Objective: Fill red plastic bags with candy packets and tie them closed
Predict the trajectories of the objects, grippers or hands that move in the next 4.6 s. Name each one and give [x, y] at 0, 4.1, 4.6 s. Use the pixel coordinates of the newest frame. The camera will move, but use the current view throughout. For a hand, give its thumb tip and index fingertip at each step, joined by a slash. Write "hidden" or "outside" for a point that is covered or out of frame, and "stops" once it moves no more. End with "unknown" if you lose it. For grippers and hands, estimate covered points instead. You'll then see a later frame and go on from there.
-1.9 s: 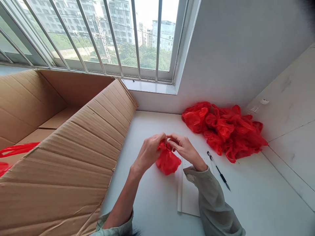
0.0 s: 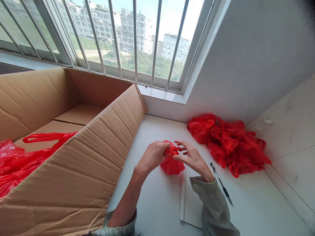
crumpled red plastic bag: [199, 128] [190, 126] [169, 141]
left hand: [165, 153]/[165, 157] [195, 177]/[197, 180] [162, 147]/[159, 139]
right hand: [174, 155]/[173, 144] [189, 135]/[184, 132] [176, 148]/[175, 139]

